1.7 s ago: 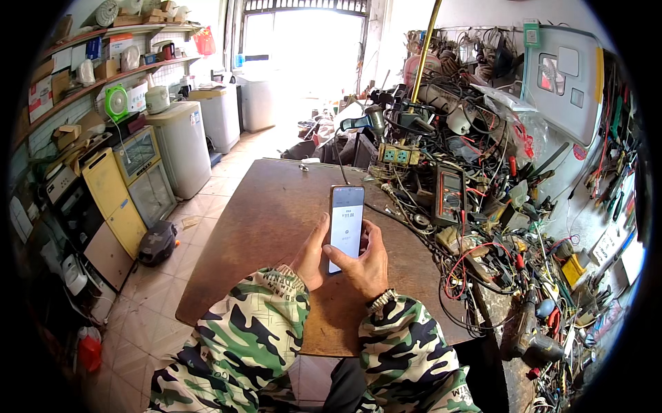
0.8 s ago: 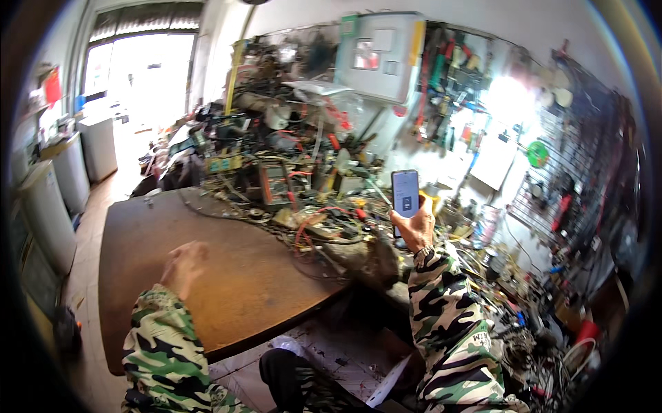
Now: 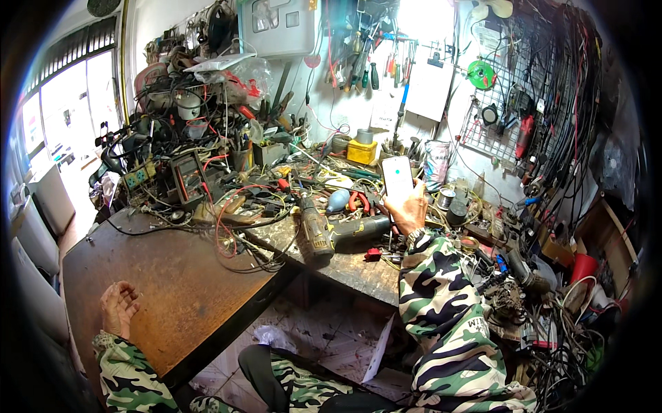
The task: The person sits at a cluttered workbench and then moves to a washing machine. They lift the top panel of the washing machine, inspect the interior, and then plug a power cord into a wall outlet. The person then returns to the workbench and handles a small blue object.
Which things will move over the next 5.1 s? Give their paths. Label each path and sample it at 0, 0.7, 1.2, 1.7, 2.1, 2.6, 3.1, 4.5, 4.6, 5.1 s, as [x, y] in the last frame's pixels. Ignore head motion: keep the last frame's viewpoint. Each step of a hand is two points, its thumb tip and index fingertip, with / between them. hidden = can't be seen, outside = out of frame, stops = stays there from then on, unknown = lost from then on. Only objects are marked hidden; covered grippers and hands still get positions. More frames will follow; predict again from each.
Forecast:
smartphone: [398, 183] [400, 204] stops
right hand: [388, 195]/[413, 179] [395, 196]/[410, 194] [410, 212]/[410, 195] [411, 219]/[407, 197] [403, 212]/[409, 198] [404, 204]/[410, 199] [411, 196]/[407, 202] [412, 220]/[411, 195] stops

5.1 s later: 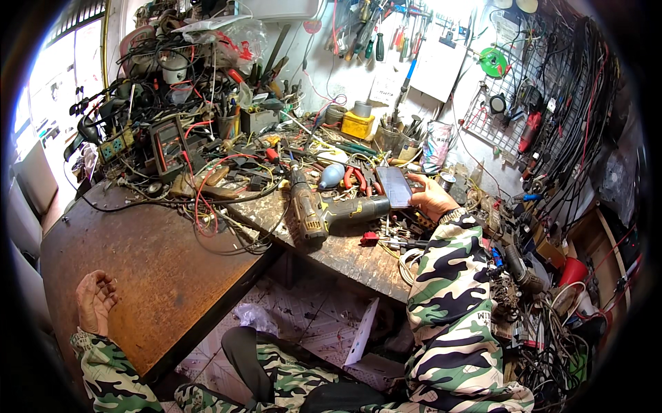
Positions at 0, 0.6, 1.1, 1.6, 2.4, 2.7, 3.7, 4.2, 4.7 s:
smartphone: [395, 187] [393, 184] [385, 181] hidden hidden hidden [383, 144] stops
left hand: [90, 275]/[100, 274] [91, 275]/[101, 274] [93, 279]/[103, 277] [93, 275]/[104, 270] [122, 389]/[126, 384] outside [104, 382]/[114, 365] [108, 385]/[109, 356] [125, 390]/[128, 370]
right hand: [410, 203]/[407, 177] [385, 188]/[400, 184] [385, 190]/[398, 172] [353, 209]/[356, 192] [301, 370]/[288, 354] [293, 373]/[268, 340] outside/[343, 405] outside/[356, 404] [302, 351]/[289, 337]

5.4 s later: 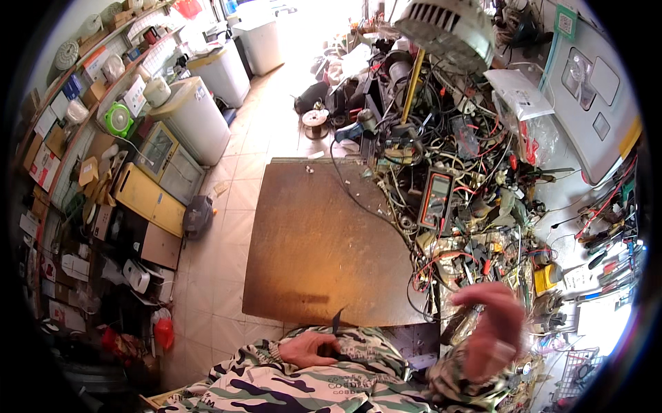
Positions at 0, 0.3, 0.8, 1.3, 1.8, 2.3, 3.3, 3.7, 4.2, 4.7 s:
thin-framed eyeglasses: hidden hidden hidden [236, 288] [361, 288] [353, 275] hidden hidden hidden hidden
left hand: [334, 361]/[336, 352] [330, 359]/[333, 348] [328, 358]/[329, 347] [332, 354]/[335, 343] [316, 361]/[317, 350] [244, 342]/[248, 336] [178, 260]/[180, 267] [179, 222]/[178, 228] [188, 162]/[187, 165] [210, 126]/[210, 128]

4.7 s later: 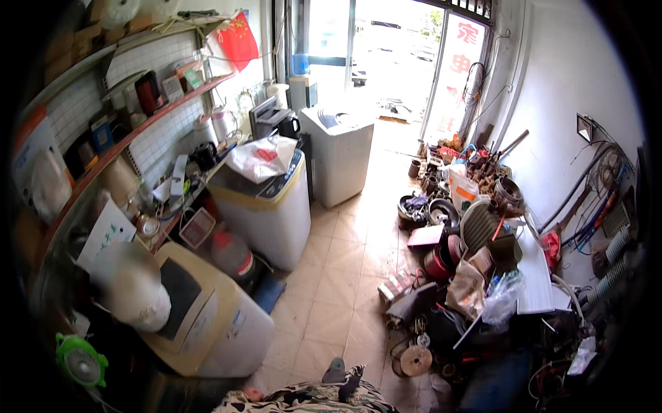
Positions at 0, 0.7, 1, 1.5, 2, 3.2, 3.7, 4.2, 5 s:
left hand: [262, 392]/[263, 397] [285, 297]/[285, 301] [292, 238]/[292, 242] [325, 209]/[324, 213] [336, 193]/[335, 197] [361, 162]/[361, 167] [358, 158]/[359, 163] [354, 152]/[353, 156] [355, 129]/[351, 132]
right hand: [377, 411]/outside [386, 308]/[388, 313] [384, 275]/[383, 283] [407, 219]/[408, 223] [402, 173]/[402, 176] [383, 136]/[383, 139] [382, 142]/[383, 145] [383, 139]/[385, 142] [371, 130]/[372, 132]

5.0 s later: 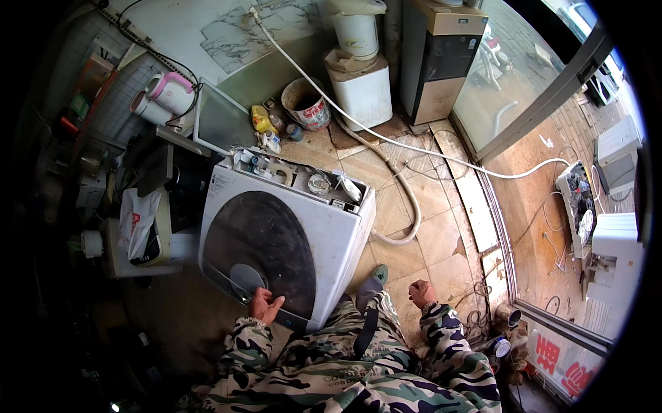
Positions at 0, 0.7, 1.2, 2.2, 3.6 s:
left hand: [281, 298]/[269, 294] [285, 299]/[271, 295] [288, 300]/[274, 296] [292, 303]/[283, 292] [174, 274]/[163, 270]
right hand: [409, 287]/[409, 290] [351, 198]/[357, 185] [350, 192]/[353, 186] [305, 247]/[310, 226] [254, 261]/[260, 246]

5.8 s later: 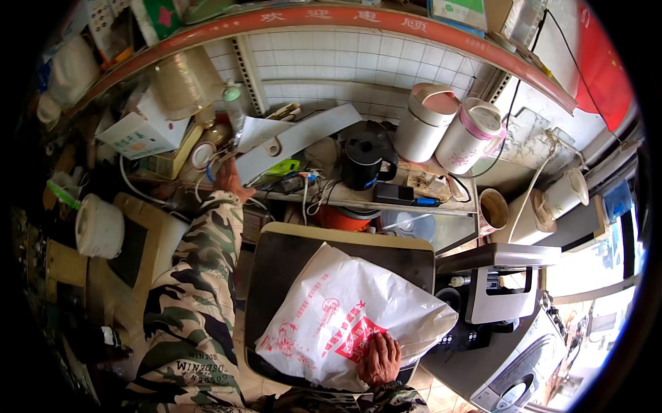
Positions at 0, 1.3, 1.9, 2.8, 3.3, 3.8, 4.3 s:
long grey washing machine cover panel: [293, 140] [277, 133] [410, 367] outside [540, 406] [553, 381] [563, 339]
left hand: [250, 190]/[230, 157] [213, 190]/[197, 157] [269, 393]/[255, 379] outside/[524, 401] [512, 410]/[540, 391] [536, 387]/[562, 366] [564, 339]/[582, 303]
right hand: [364, 357]/[373, 339] [362, 357]/[371, 339] [390, 385]/[410, 368] unknown

